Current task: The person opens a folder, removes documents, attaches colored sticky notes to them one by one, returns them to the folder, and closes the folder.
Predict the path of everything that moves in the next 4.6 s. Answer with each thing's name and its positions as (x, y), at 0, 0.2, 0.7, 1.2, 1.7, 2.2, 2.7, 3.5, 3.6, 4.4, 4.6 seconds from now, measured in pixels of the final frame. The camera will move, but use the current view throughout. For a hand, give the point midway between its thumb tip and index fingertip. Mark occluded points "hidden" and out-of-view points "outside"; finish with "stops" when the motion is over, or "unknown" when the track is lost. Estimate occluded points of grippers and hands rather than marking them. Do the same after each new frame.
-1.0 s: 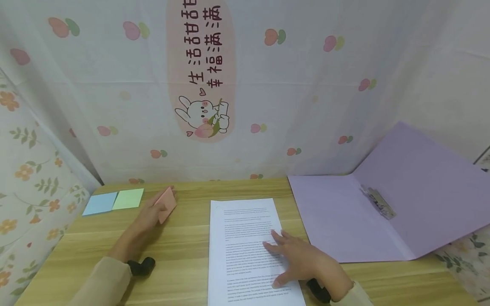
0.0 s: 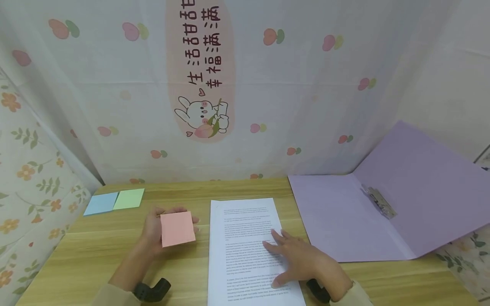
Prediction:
pink sticky note pad: (178, 229) (186, 228) (187, 222) (192, 221) (205, 227) (216, 238) (217, 239) (219, 243) (220, 244) (225, 249) (226, 250)
single pink sticky note: hidden hidden hidden hidden hidden hidden hidden (220, 227) (221, 226) (234, 227) (236, 227)
left hand: (180, 212) (187, 210) (190, 205) (195, 203) (210, 209) (219, 218) (223, 219) (225, 219) (224, 220) (231, 223) (233, 224)
right hand: (270, 266) (270, 266) (269, 265) (271, 269) (257, 246) (217, 241) (218, 243) (228, 235) (229, 232) (240, 224) (242, 222)

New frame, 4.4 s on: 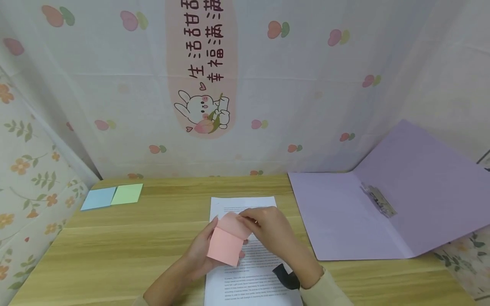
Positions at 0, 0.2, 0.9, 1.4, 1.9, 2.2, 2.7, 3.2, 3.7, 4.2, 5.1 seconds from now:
pink sticky note pad: (225, 247) (226, 248) (228, 247) (230, 246) (225, 246) (214, 232) (187, 217) (178, 205) (176, 204) (178, 210) (178, 213)
single pink sticky note: (234, 225) (236, 225) (240, 222) (243, 220) (267, 198) (272, 195) (271, 197) (266, 199) (264, 200) stops
left hand: (232, 220) (233, 222) (235, 224) (236, 225) (233, 223) (221, 213) (192, 208) (180, 199) (174, 202) (174, 211) (183, 211)
right hand: (241, 222) (243, 220) (248, 215) (251, 213) (275, 195) (282, 192) (279, 192) (275, 194) (272, 196) stops

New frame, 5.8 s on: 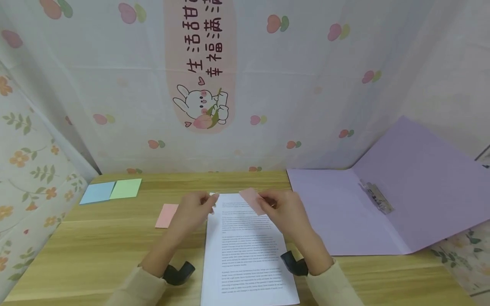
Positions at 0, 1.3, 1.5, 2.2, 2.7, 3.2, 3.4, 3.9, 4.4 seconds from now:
single pink sticky note: (253, 201) (235, 216) (234, 221) (231, 228) stops
left hand: (217, 202) (225, 208) (226, 212) (223, 219) (223, 219) (222, 220) (222, 219) (224, 221) (224, 222)
right hand: (260, 201) (247, 209) (247, 209) (244, 218) stops

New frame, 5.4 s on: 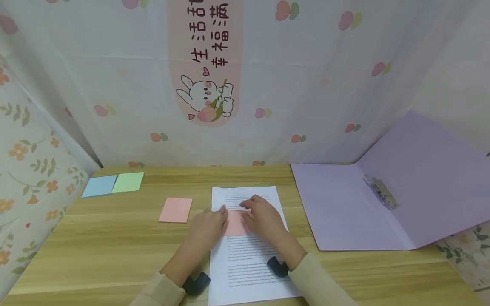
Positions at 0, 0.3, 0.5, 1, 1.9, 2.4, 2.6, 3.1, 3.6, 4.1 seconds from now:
left hand: (229, 218) (230, 218) (230, 219) (229, 221) (213, 207) (173, 195) (160, 190) (125, 182) (126, 186) (129, 185)
right hand: (243, 213) (231, 222) (232, 223) (248, 221) (252, 223) (263, 226) stops

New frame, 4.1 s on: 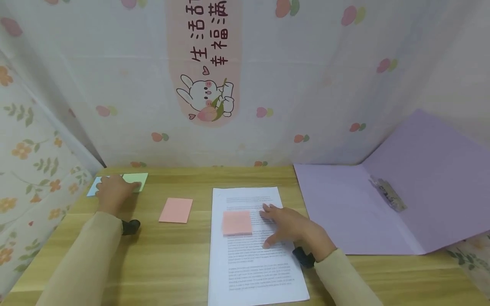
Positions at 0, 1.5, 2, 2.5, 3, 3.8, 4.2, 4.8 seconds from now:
green sticky note pad: (134, 182) (144, 181) (144, 183) (153, 180) (158, 178) (207, 200) (227, 219) (229, 220)
left hand: (131, 185) (143, 186) (153, 186) (154, 168) (152, 159) (211, 179) (231, 197) (235, 199)
right hand: (264, 229) (265, 232) (265, 231) (264, 231) (263, 230) (251, 216) (230, 224) (232, 221)

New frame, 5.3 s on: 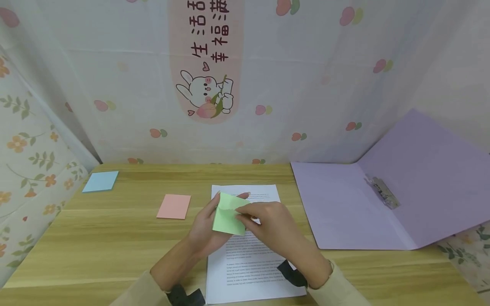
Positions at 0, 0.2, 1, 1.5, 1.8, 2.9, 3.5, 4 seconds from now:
green sticky note pad: (229, 217) (230, 218) (228, 218) (196, 206) (173, 204) (149, 201) (154, 207) (152, 209)
single green sticky note: (232, 204) (233, 202) (260, 191) (262, 189) (261, 190) stops
left hand: (236, 194) (235, 195) (233, 196) (202, 190) (177, 193) (149, 199) (149, 206) (148, 204)
right hand: (239, 217) (244, 210) (270, 191) (273, 187) (273, 187) (270, 190) stops

